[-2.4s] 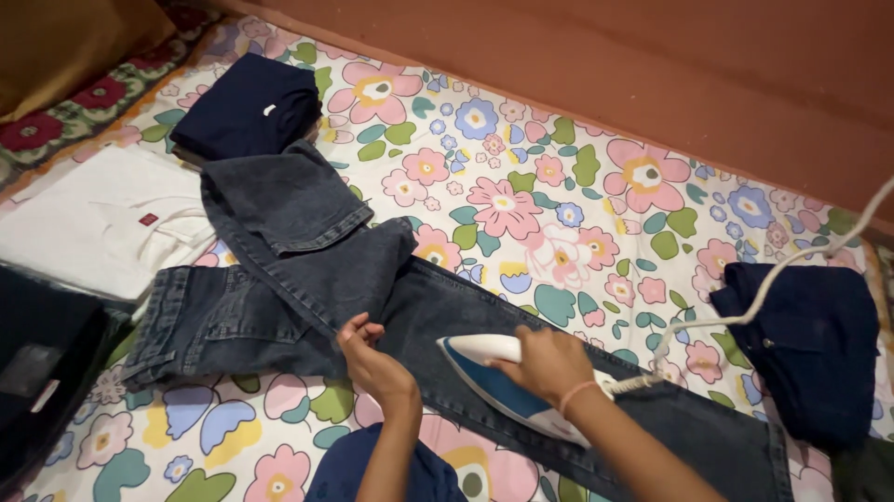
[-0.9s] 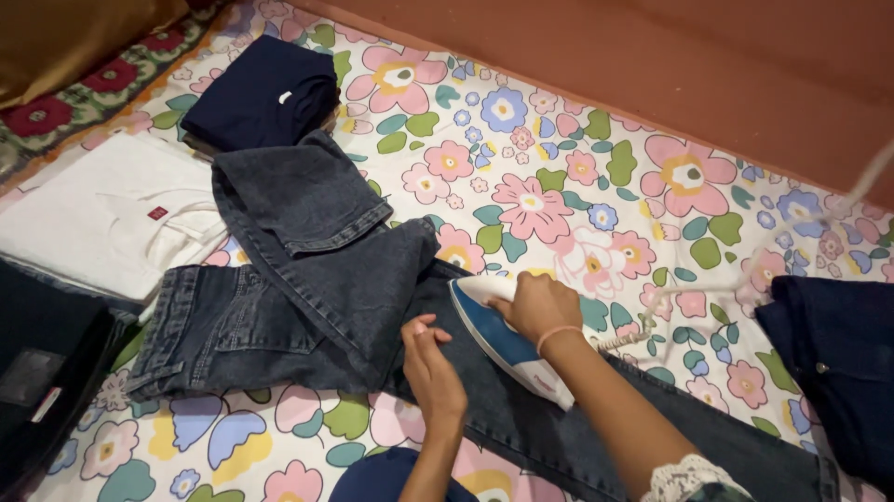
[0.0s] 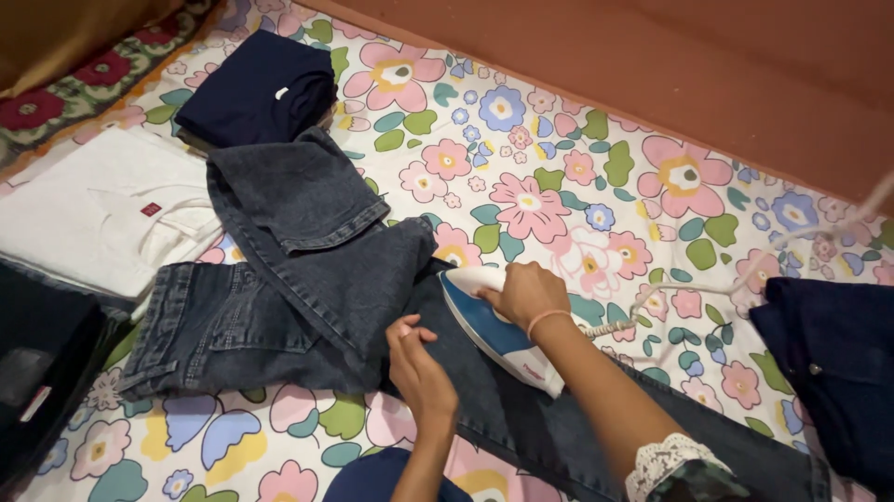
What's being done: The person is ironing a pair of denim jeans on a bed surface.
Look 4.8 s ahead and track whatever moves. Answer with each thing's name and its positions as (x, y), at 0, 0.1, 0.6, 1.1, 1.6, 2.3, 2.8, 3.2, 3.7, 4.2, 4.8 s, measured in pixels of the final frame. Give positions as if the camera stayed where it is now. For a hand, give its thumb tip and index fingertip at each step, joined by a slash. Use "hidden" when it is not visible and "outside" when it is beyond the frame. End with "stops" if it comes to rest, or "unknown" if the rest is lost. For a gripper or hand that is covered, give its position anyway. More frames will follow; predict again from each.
white and blue iron: (500, 328) (510, 335) (612, 441) (605, 402) (603, 390) (620, 321) (653, 214) (657, 264) (645, 268) stops
dark gray denim jeans: (398, 318) (398, 318) (398, 318) (398, 318) (398, 318) (398, 318) (398, 318) (398, 318) (398, 318) (398, 318) (422, 361)
left hand: (403, 327)/(419, 320) (404, 329)/(418, 321) (434, 331)/(437, 330) (444, 330)/(450, 330) (456, 333)/(456, 340) (463, 324)/(464, 327) (477, 330)/(477, 334) (477, 335)/(474, 337) (481, 353)/(476, 364) (495, 478)/(504, 438) (486, 447)/(502, 401)
right hand: (478, 294)/(513, 286) (485, 304)/(519, 297) (591, 413)/(624, 400) (585, 371)/(622, 355) (590, 354)/(625, 353) (600, 288)/(641, 285) (682, 206)/(700, 223) (653, 297)/(673, 298) (634, 419)/(650, 387) (631, 463)/(637, 439) outside/(606, 456)

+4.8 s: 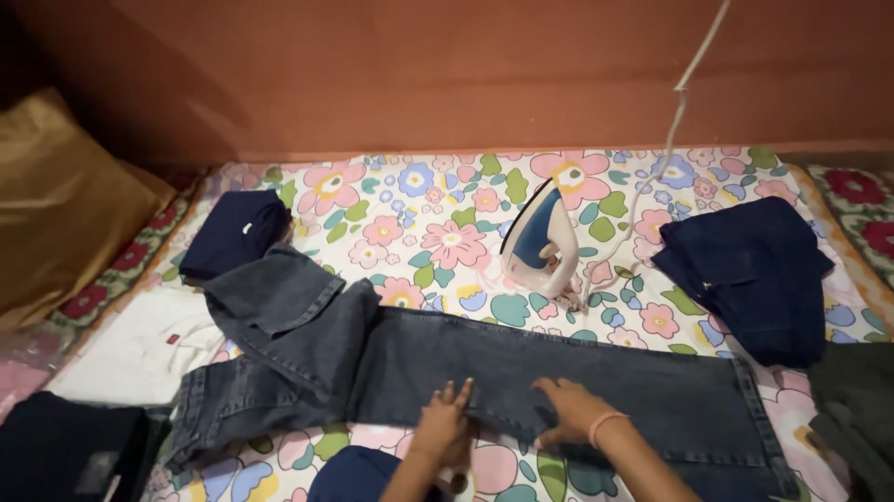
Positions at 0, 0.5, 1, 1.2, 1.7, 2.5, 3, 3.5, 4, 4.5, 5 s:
dark gray denim jeans: (391, 363) (425, 383) (422, 383) (417, 379) (415, 378) (406, 367) (406, 367) (413, 382) (408, 381) (408, 388) (419, 381)
left hand: (464, 418)/(468, 378) (560, 429)/(549, 390) (412, 384)/(408, 383) (440, 402)/(426, 385) (456, 442)/(442, 384) (466, 437)/(452, 383) (376, 380)/(329, 363) (365, 421)/(316, 384) (323, 259)/(321, 228) (349, 411)/(318, 366) (440, 439)/(420, 377)
right hand: (542, 447)/(535, 385) (573, 427)/(542, 383) (594, 449)/(598, 385) (588, 468)/(566, 389) (655, 375)/(656, 370) (543, 400)/(536, 362) (524, 442)/(525, 367) (521, 446)/(522, 371) (517, 441)/(520, 367) (520, 446)/(521, 371) (521, 454)/(523, 376)

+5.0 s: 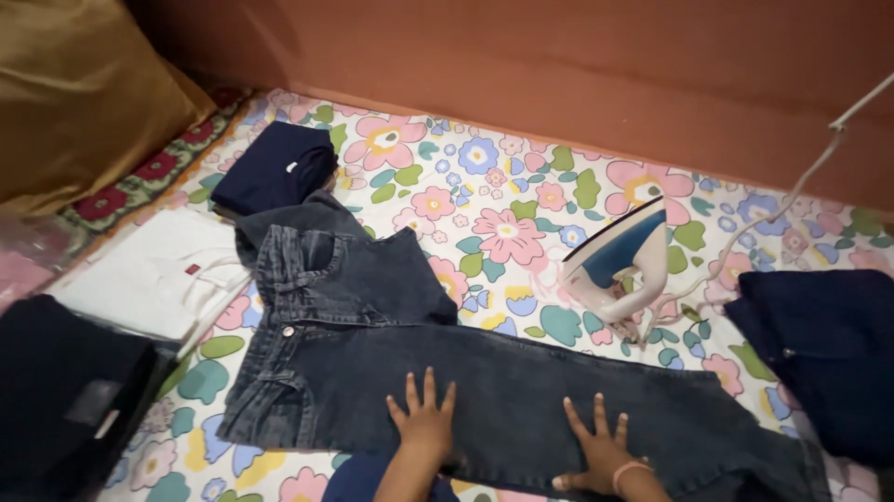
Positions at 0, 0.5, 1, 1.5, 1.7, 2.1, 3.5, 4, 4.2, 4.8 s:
white and blue iron: (619, 264) (619, 264) (619, 264) (619, 264) (619, 264) (619, 264) (527, 371) (503, 347) (500, 348) (550, 409)
left hand: (470, 456)/(454, 382) (471, 445)/(451, 351) (458, 400)/(459, 360) (456, 406)/(462, 359) (456, 411)/(459, 363) (454, 407)/(458, 357) (458, 437)/(422, 368) (463, 439)/(425, 369) (473, 467)/(424, 371) (472, 460)/(433, 378)
right hand: (555, 489)/(564, 403) (506, 434)/(507, 386) (432, 331)/(441, 315) (438, 321)/(452, 297) (443, 354)/(435, 340) (479, 367)/(474, 332) (517, 353)/(546, 338) (487, 327)/(515, 311) (484, 324)/(511, 309) (538, 397)/(549, 376)

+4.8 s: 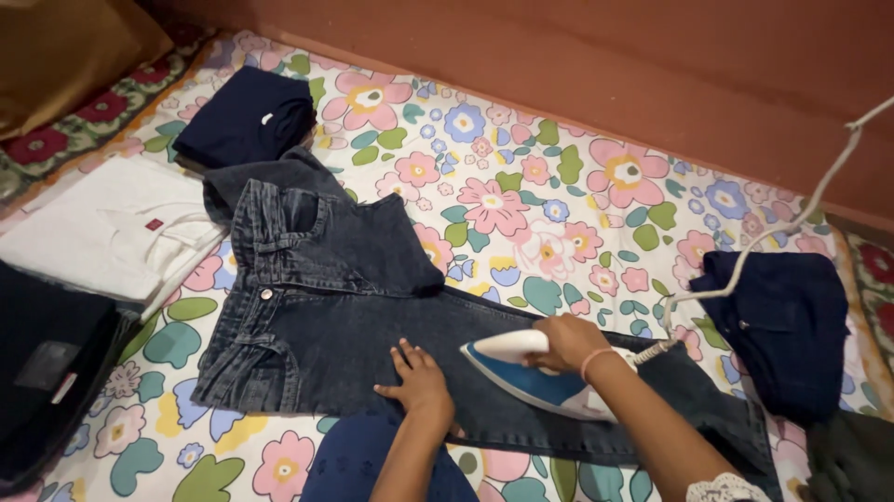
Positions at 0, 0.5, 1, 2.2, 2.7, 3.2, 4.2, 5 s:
white and blue iron: (538, 375) (557, 417) (566, 422) (516, 423) (463, 398) (444, 382) (366, 355) (349, 336)
left hand: (453, 423)/(417, 344) (451, 384)/(452, 366) (454, 366)/(462, 356) (421, 346)/(430, 341) (409, 349)/(419, 337) (400, 358)/(398, 336) (353, 362)/(351, 347) (354, 360)/(346, 349)
right hand: (524, 365)/(536, 345) (539, 411)/(550, 375) (540, 407)/(562, 385) (511, 414)/(526, 387) (463, 387)/(464, 359) (448, 369)/(446, 344) (367, 337)/(373, 308) (345, 319)/(354, 293)

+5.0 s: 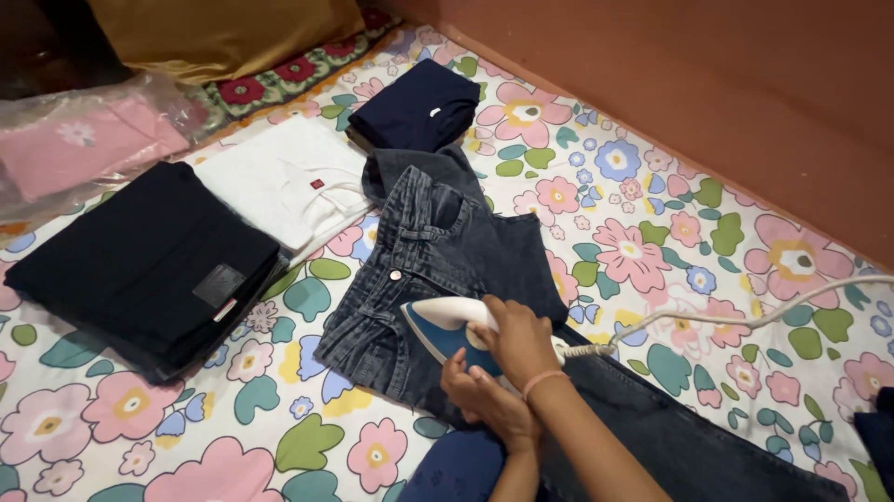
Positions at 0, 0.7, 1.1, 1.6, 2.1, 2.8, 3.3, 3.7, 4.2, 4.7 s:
white and blue iron: (472, 343) (479, 358) (486, 361) (483, 364) (461, 366) (458, 367) (478, 352) (483, 354) (586, 409) (675, 472)
left hand: (475, 369)/(461, 353) (471, 364)/(458, 350) (366, 302)/(361, 294) (377, 335)/(356, 319) (365, 321)/(352, 325) (368, 326)/(358, 316) (368, 330)/(373, 316) (378, 346)/(371, 318) stops
right hand: (472, 325)/(484, 303) (485, 345)/(495, 317) (488, 344)/(498, 323) (485, 346)/(495, 325) (464, 351)/(472, 324) (456, 351)/(466, 326) (480, 332)/(491, 311) (485, 335)/(498, 312) (591, 386)/(604, 364) (689, 451)/(707, 427)

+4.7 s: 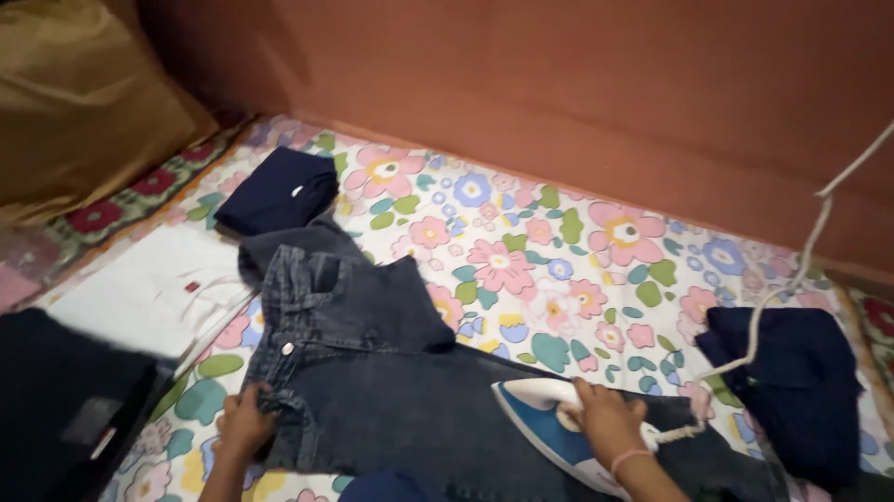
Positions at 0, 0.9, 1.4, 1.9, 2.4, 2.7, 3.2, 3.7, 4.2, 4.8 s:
white and blue iron: (562, 430) (501, 382) (512, 389) (492, 360) (544, 403) (535, 374) (554, 387) (532, 324) (563, 234) (569, 271)
left hand: (282, 413)/(267, 386) (438, 426)/(427, 404) (438, 424)/(429, 403) (439, 423)/(430, 403) (463, 469)/(443, 395) (469, 475)/(454, 393) (471, 471)/(452, 388) (466, 464)/(459, 385) (454, 421)/(459, 401) (452, 425)/(458, 405)
right hand: (566, 407)/(575, 382) (484, 361)/(509, 352) (500, 358)/(528, 351) (477, 326)/(506, 323) (535, 366)/(565, 368) (526, 337)/(552, 339) (546, 351)/(574, 352) (529, 294)/(556, 291) (581, 255)/(599, 254) (575, 350)/(583, 334)

